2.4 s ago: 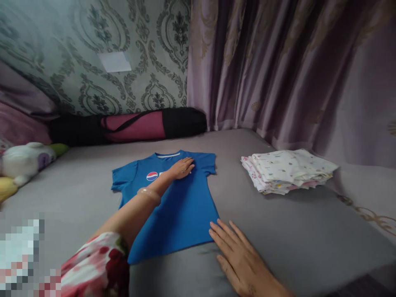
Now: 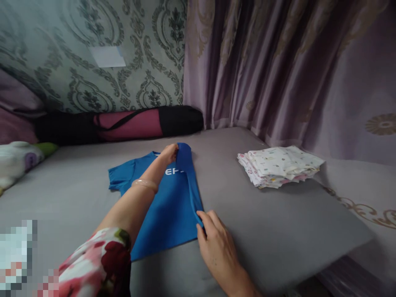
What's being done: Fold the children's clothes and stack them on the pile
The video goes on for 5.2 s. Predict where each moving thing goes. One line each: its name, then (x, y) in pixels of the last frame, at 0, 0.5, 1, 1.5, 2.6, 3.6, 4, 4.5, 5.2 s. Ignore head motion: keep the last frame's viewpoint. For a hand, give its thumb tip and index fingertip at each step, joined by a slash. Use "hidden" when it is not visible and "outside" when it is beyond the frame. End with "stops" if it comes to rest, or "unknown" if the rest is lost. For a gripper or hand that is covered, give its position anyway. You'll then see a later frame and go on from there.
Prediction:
blue Pepsi T-shirt: (164, 196) (166, 195) (165, 196) (166, 195) (165, 196) (163, 194) (157, 200) (157, 200) (152, 200)
right hand: (204, 226)/(196, 213) (199, 227)/(187, 220) (197, 200)/(190, 204) (182, 163)/(184, 156) (174, 158)/(177, 151) (182, 232)/(177, 211) (181, 202)/(185, 185) (171, 159)/(176, 151) (145, 165)/(150, 155)

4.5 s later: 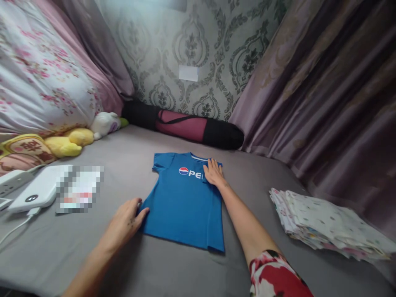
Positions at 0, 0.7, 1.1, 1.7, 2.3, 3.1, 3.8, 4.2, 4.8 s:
blue Pepsi T-shirt: (187, 196) (184, 193) (183, 196) (188, 194) (197, 197) (196, 199) (196, 198) (191, 195) (192, 193)
left hand: (147, 208)/(144, 206) (147, 204)/(142, 215) (145, 202)/(141, 215) (145, 210)/(144, 215) (163, 219)/(167, 220) (163, 221)/(168, 223) (169, 224)/(171, 226) (172, 217)/(170, 227) (174, 222)/(176, 205)
right hand: (205, 166)/(209, 160) (182, 161)/(187, 155) (169, 154)/(172, 155) (168, 154)/(168, 156) (198, 169)/(197, 169) (187, 155)/(187, 155) (184, 153)/(184, 154) unknown

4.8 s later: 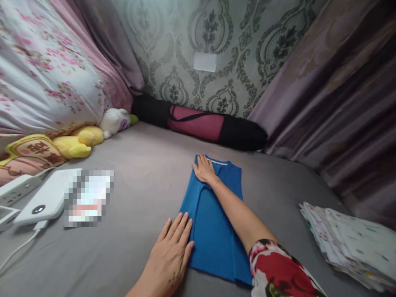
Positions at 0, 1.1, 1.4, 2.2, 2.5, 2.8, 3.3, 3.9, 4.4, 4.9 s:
left hand: (192, 242)/(194, 221) (190, 242)/(194, 223) (192, 246)/(196, 223) (164, 225)/(168, 212) (162, 226)/(169, 212) (165, 227)/(170, 214) (193, 259)/(188, 249) (197, 234)/(195, 217) (198, 247)/(198, 218) (182, 266)/(190, 255)
right hand: (193, 164)/(198, 157) (205, 162)/(205, 157) (192, 164)/(196, 157) (197, 171)/(203, 163) (180, 194)/(186, 179) (177, 210)/(183, 190) (229, 269)/(229, 258) (236, 255)/(233, 228) (227, 263)/(226, 231) (242, 290)/(233, 268)

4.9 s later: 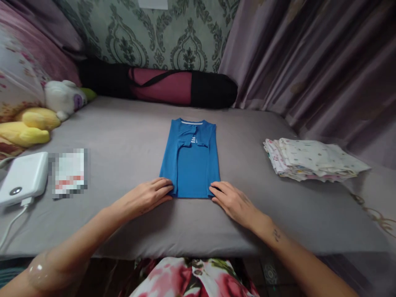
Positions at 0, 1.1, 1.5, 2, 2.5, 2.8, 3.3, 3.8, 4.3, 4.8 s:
blue Pepsi T-shirt: (191, 157) (192, 150) stops
left hand: (169, 198)/(175, 191) (168, 166)/(166, 172) (169, 163)/(165, 167) (185, 175)/(190, 163) (177, 175)/(186, 164) (169, 171)/(175, 159) (165, 167)/(172, 159) (162, 166)/(166, 153) (155, 164)/(160, 151) (178, 162)/(182, 151)
right hand: (215, 199)/(208, 190) (219, 167)/(215, 170) (219, 168)/(218, 161) (197, 184)/(189, 169) (206, 184)/(199, 169) (209, 176)/(199, 164) (203, 179)/(191, 168) (191, 178)/(177, 168) (168, 176)/(157, 165) (197, 162)/(195, 149)

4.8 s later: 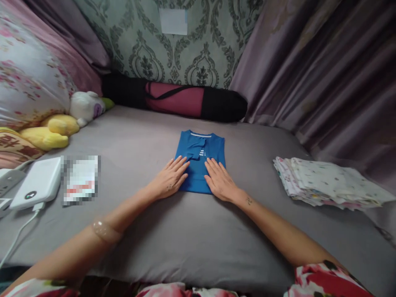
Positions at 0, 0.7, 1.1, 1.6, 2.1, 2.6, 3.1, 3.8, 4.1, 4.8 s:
blue Pepsi T-shirt: (200, 161) (200, 161) (200, 161) (200, 161) (200, 163) (201, 158) (201, 162) (200, 182) (198, 173) (199, 169)
left hand: (186, 176)/(190, 164) (192, 187)/(198, 177) (196, 191)/(202, 176) (192, 187)/(198, 174) (184, 192)/(189, 184) (187, 180)/(189, 178) (173, 180)/(184, 176) (167, 200)/(172, 198) (178, 158)/(179, 161) (178, 154)/(177, 156)
right hand: (205, 177)/(203, 163) (216, 180)/(210, 178) (205, 193)/(201, 177) (202, 201)/(193, 187) (216, 200)/(209, 183) (217, 192)/(211, 178) (228, 189)/(213, 179) (235, 211)/(224, 206) (226, 166)/(224, 170) (223, 159)/(225, 162)

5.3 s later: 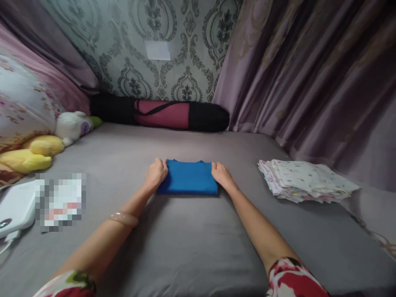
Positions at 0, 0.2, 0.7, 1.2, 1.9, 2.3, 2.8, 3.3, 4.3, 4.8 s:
left hand: (166, 162)/(163, 164) (179, 167)/(176, 165) (188, 178)/(184, 166) (185, 172)/(184, 163) (174, 173)/(175, 165) (162, 166)/(166, 161) (159, 165)/(163, 161) (156, 164)/(162, 161) (174, 179)/(174, 168) (175, 167)/(174, 166)
right hand: (213, 164)/(215, 169) (205, 167)/(205, 163) (188, 178)/(191, 166) (196, 170)/(203, 161) (185, 172)/(187, 162) (177, 175)/(180, 165) (166, 174)/(170, 163) (160, 174)/(164, 163) (198, 172)/(204, 164) (205, 167)/(206, 165)

